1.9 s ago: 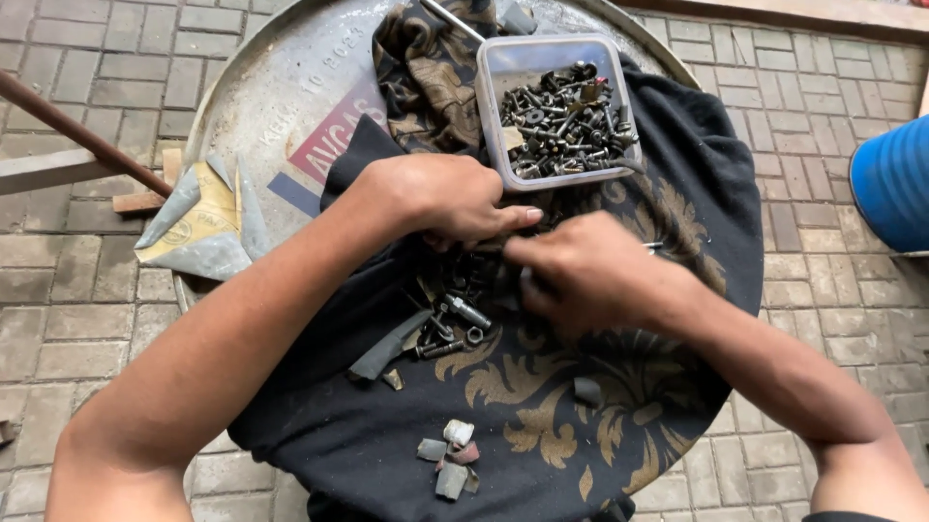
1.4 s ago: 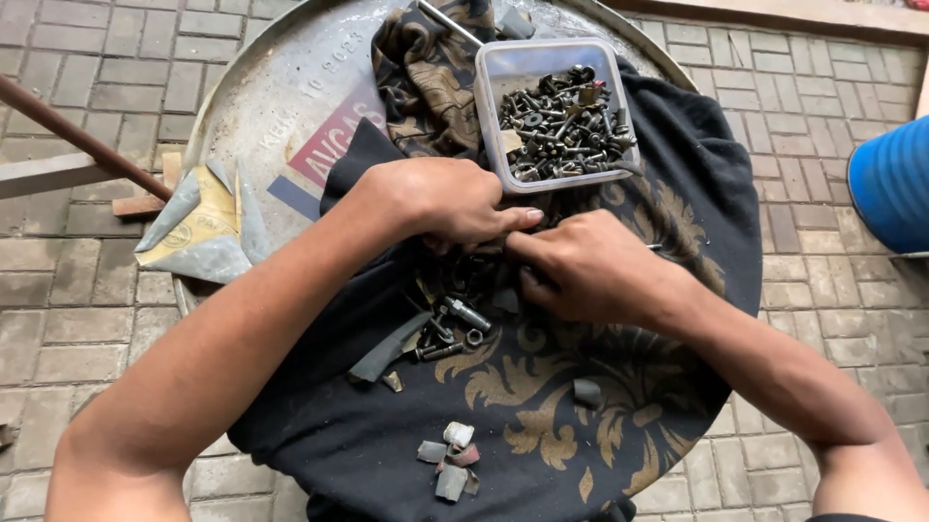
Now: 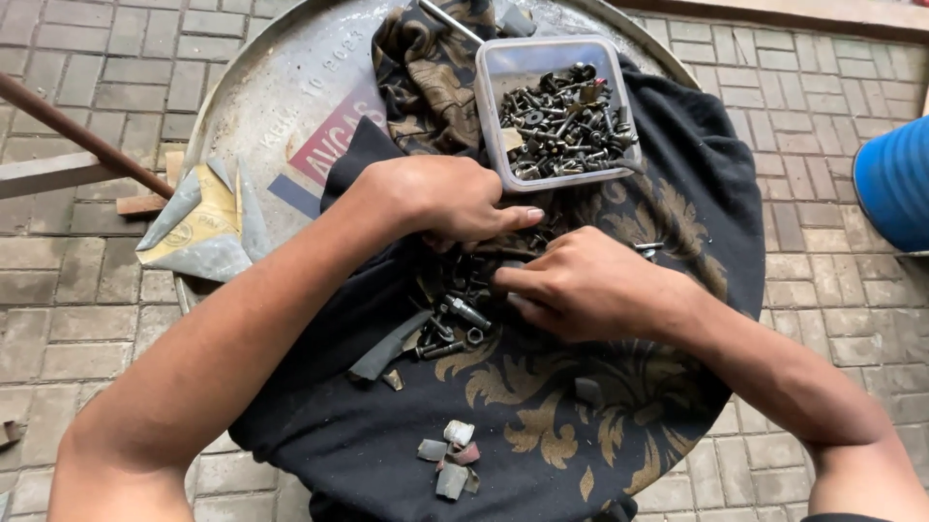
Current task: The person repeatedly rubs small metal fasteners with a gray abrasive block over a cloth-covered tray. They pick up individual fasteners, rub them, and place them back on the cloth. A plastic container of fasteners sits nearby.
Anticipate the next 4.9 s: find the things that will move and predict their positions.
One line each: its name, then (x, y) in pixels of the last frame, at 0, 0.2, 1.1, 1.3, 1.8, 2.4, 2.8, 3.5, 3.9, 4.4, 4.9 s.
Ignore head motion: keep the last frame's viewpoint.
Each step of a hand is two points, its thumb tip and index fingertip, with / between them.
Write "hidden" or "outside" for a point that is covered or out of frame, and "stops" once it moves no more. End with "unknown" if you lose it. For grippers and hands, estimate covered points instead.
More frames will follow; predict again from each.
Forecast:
right hand: (521, 301)/(507, 288) (522, 288)/(513, 281) (530, 302)/(525, 285) (527, 300)/(521, 285) (534, 285)/(524, 262) (532, 310)/(521, 297) (539, 276)/(533, 252) (530, 310)/(525, 293) (537, 283)/(528, 249) (531, 291)/(510, 261) (523, 302)/(518, 294)

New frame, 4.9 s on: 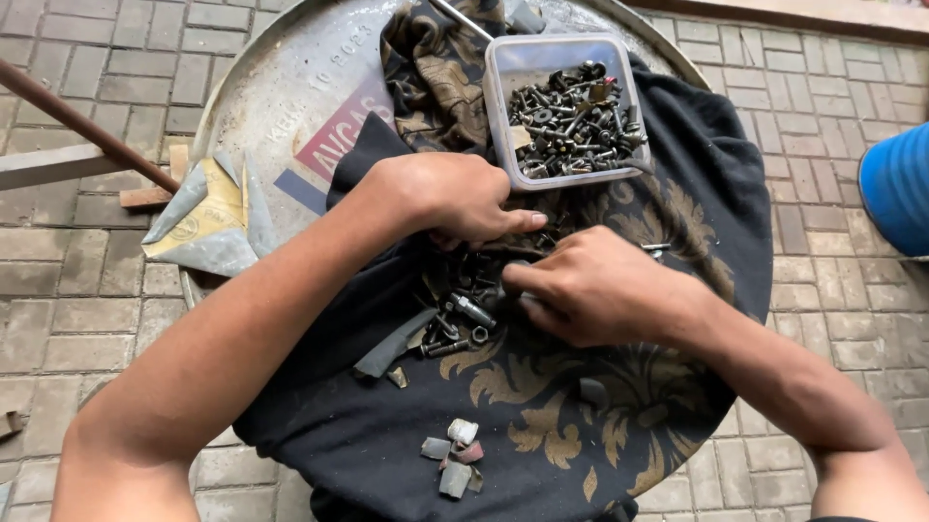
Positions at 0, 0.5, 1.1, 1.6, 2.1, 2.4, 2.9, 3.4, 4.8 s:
gray abrasive piece: (508, 284) (509, 284) (513, 275) (511, 275) (507, 284) (510, 293) (510, 304) (512, 306) (507, 286)
left hand: (544, 221)/(471, 251) (543, 221)/(471, 251) (519, 215)/(470, 239) (519, 221)/(473, 235) (522, 232)/(468, 241) (523, 227)/(469, 239) stops

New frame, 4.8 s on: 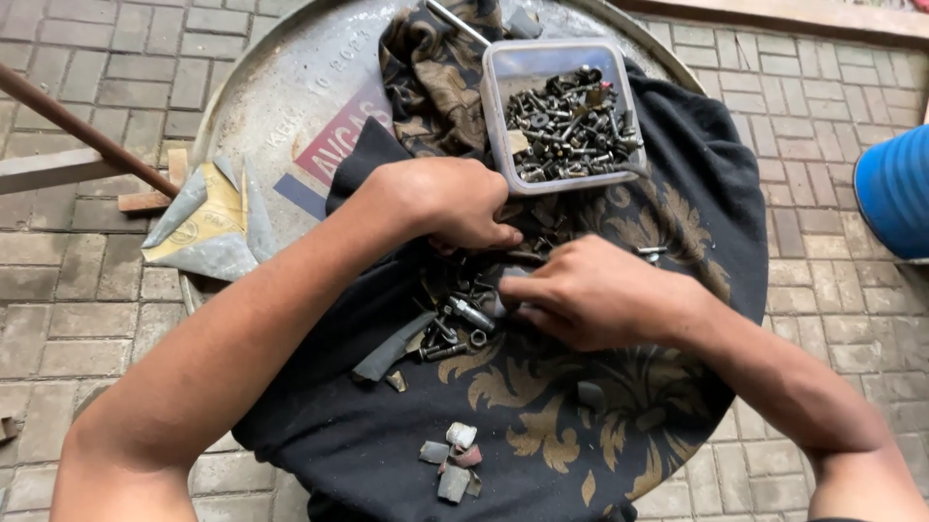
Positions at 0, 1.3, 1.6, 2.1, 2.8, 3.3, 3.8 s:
small dark metal fastener: hidden (585, 239) (615, 241) (566, 235) hidden hidden hidden
right hand: (526, 309)/(511, 305) (594, 222)/(578, 238) (613, 207)/(599, 240) (581, 228)/(569, 246) (531, 308)/(525, 306) (533, 297)/(523, 279) (531, 281)/(526, 261)

